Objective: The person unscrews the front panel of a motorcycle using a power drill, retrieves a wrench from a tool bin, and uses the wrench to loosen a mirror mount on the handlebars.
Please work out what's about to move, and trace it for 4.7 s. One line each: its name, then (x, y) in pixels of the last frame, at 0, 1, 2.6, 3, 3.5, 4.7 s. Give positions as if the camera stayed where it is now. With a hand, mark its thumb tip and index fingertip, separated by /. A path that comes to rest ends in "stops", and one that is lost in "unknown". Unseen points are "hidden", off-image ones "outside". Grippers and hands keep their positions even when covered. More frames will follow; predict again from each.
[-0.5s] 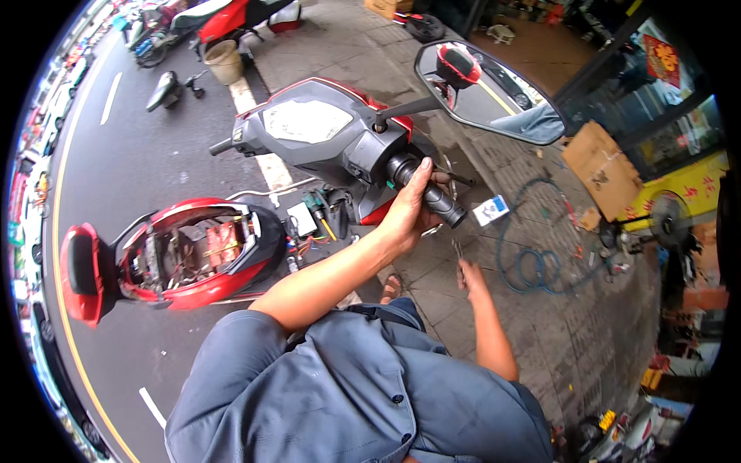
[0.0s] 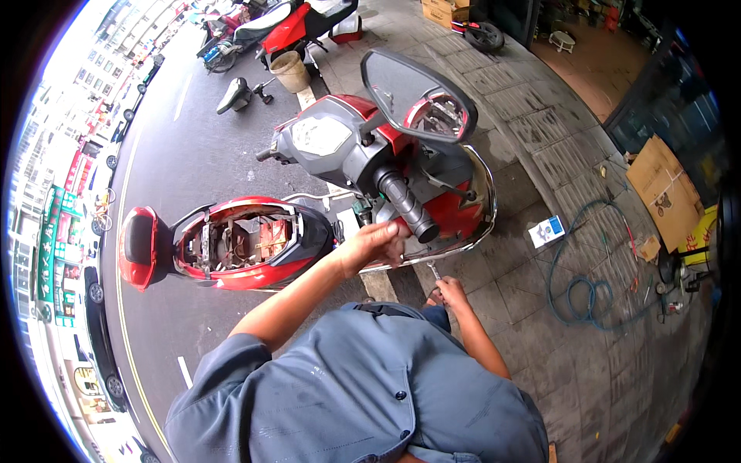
small silver wrench: (435, 273) (344, 252) (340, 233) (320, 221) (281, 198) hidden
red and gray scooter handlebar assembly: (333, 141) (361, 150) (394, 161) (373, 164) (355, 154) (341, 146)
left hand: (390, 223)/(405, 238) (344, 257)/(346, 255) (347, 243)/(343, 238) (283, 171)/(289, 175) (292, 129)/(301, 128) (292, 179)/(294, 176)
right hand: (438, 282)/(437, 287) (488, 192)/(493, 194) (456, 136)/(476, 143) (441, 149)/(457, 145) (431, 144)/(449, 138) (461, 403)/(460, 403)

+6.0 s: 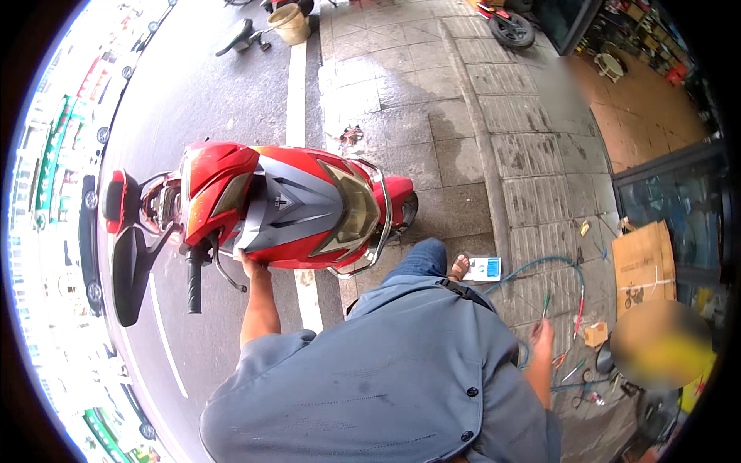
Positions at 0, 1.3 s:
left hand: (237, 248)/(247, 252) (296, 261)/(300, 274)
right hand: (544, 318)/(540, 320) (353, 53)/(357, 52)

